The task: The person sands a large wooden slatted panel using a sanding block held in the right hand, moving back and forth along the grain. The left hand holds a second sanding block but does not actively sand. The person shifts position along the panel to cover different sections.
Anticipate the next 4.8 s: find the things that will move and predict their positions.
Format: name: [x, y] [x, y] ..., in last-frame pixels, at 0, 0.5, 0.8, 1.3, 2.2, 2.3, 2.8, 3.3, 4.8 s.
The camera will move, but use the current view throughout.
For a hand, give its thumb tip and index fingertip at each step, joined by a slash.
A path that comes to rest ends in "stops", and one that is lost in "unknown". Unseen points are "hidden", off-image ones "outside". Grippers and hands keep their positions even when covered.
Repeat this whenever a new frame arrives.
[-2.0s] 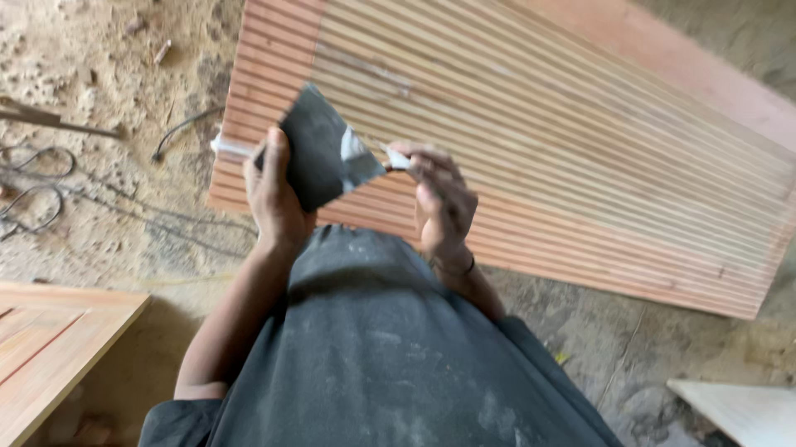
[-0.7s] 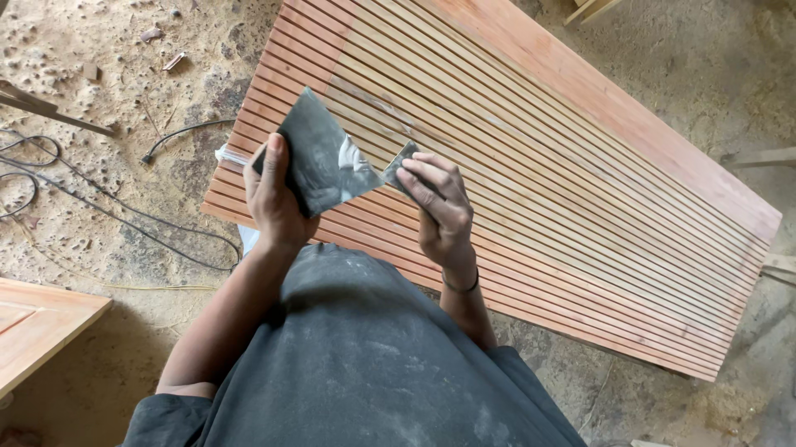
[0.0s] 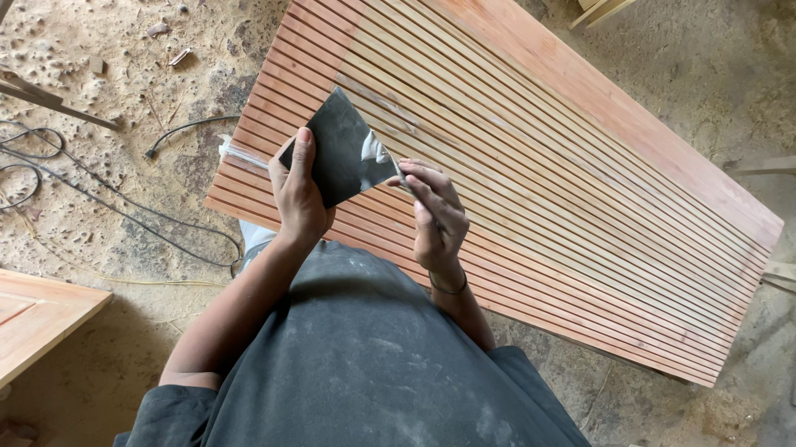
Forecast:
large metal putty scraper plate: [338, 149] [321, 142] [324, 148] [294, 137] [144, 84] [139, 78] [163, 83] [187, 87] [190, 84]
small metal putty scraper: [405, 180] [422, 167] [407, 162] [375, 171] [338, 153] [337, 152] [333, 152] [334, 151] [321, 149]
left hand: [298, 137]/[311, 138] [281, 132]/[292, 165] [297, 137]/[300, 171] [251, 129]/[262, 162] [122, 73]/[145, 70] [114, 64]/[138, 64] [140, 64]/[164, 70] [166, 69]/[185, 73] [167, 65]/[189, 71]
right hand: [422, 197]/[409, 177] [425, 191]/[402, 170] [404, 190]/[383, 163] [382, 192]/[364, 178] [336, 160]/[334, 142] [333, 160]/[332, 140] [323, 160]/[325, 137] [322, 164]/[324, 139] [320, 153]/[320, 136]

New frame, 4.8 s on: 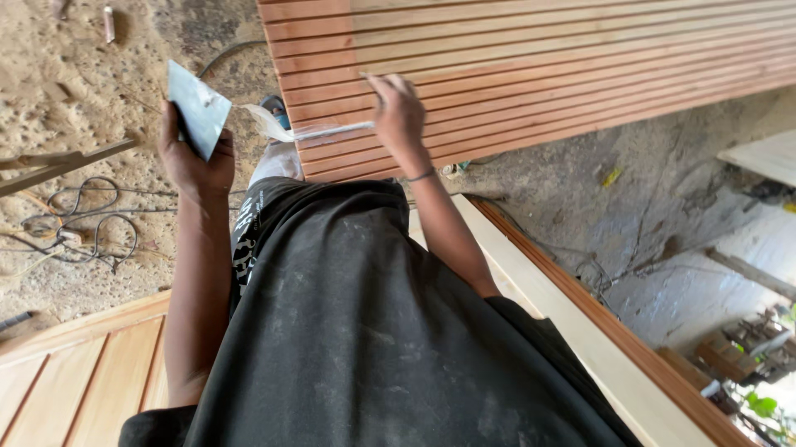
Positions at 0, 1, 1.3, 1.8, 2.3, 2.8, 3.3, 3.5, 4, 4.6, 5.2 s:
large metal putty scraper plate: [198, 108] [201, 113] [202, 114] [206, 115] [210, 111] [204, 124] [240, 108] [298, 95] [267, 95] [201, 110] [198, 131]
small metal putty scraper: [377, 87] [395, 66] [388, 58] [390, 58] [392, 52] [390, 52] [330, 81] [363, 117] [397, 135] [399, 109] [382, 69]
left hand: [160, 104]/[184, 93] [170, 111]/[186, 100] [170, 112]/[189, 100] [174, 112]/[191, 103] [175, 108]/[197, 96] [174, 123]/[192, 113] [192, 103]/[215, 88] [254, 79]/[273, 80] [211, 82]/[224, 88] [151, 119]/[152, 115] [148, 129]/[154, 138]
right hand: [378, 92]/[367, 71] [397, 78]/[382, 52] [383, 70]/[372, 43] [382, 71]/[371, 44] [396, 74]/[371, 53] [393, 64]/[389, 44] [338, 88]/[318, 63] [377, 128]/[353, 103] [399, 150]/[375, 130] [401, 114]/[380, 91] [374, 86]/[365, 59]

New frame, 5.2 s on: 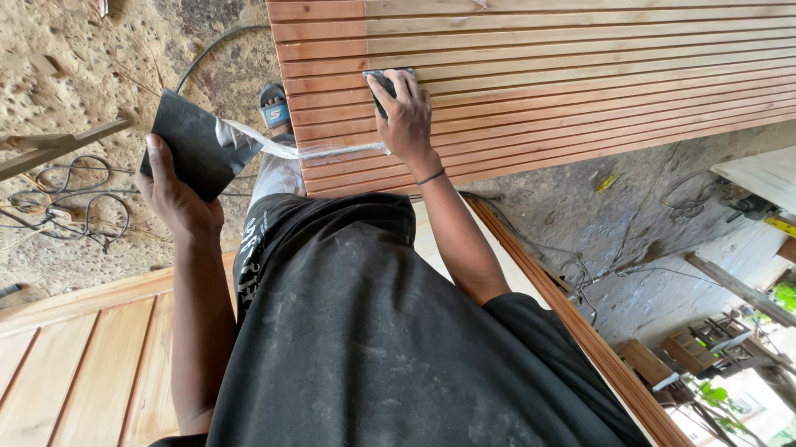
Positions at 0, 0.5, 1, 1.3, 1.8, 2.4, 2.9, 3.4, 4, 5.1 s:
large metal putty scraper plate: [199, 144] [201, 121] [180, 158] [180, 157] [189, 165] [185, 163] [180, 168] [205, 142] [315, 158] [367, 124]
small metal putty scraper: [387, 88] [362, 77] [379, 90] [372, 94] [365, 83] [366, 68] [418, 66] [328, 114] [378, 221] [435, 206]
left hand: [149, 143]/[154, 149] [148, 118]/[157, 116] [132, 163]/[138, 167] [132, 163]/[142, 160] [137, 171]/[149, 166] [132, 168]/[144, 164] [124, 181]/[141, 170] [154, 139]/[164, 136] [271, 146]/[280, 133] [334, 82]/[339, 68]
right hand: [378, 103]/[370, 77] [367, 85]/[356, 77] [384, 93]/[371, 91] [378, 98]/[366, 92] [373, 85]/[360, 82] [383, 66]/[362, 66] [420, 76]/[412, 66] [332, 117]/[321, 102] [390, 232]/[372, 214] [417, 238]/[416, 214]

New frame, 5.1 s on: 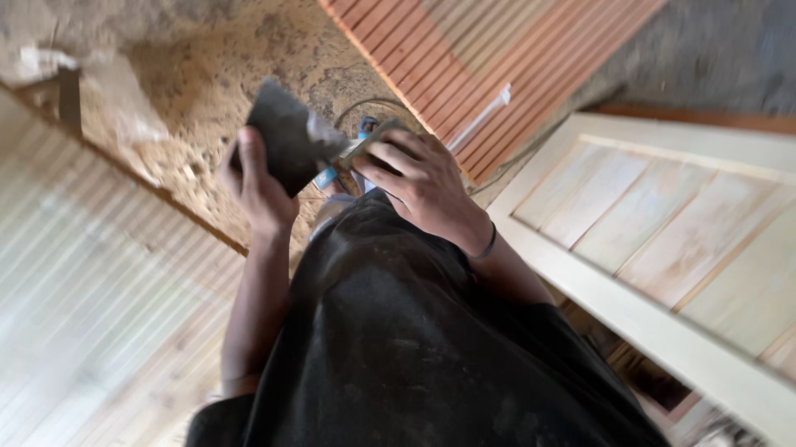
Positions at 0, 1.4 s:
large metal putty scraper plate: [289, 137] [150, 356]
small metal putty scraper: [373, 147] [326, 259]
left hand: [235, 133]/[245, 123] [126, 342]/[151, 339]
right hand: [391, 179]/[358, 163] [328, 258]/[320, 257]

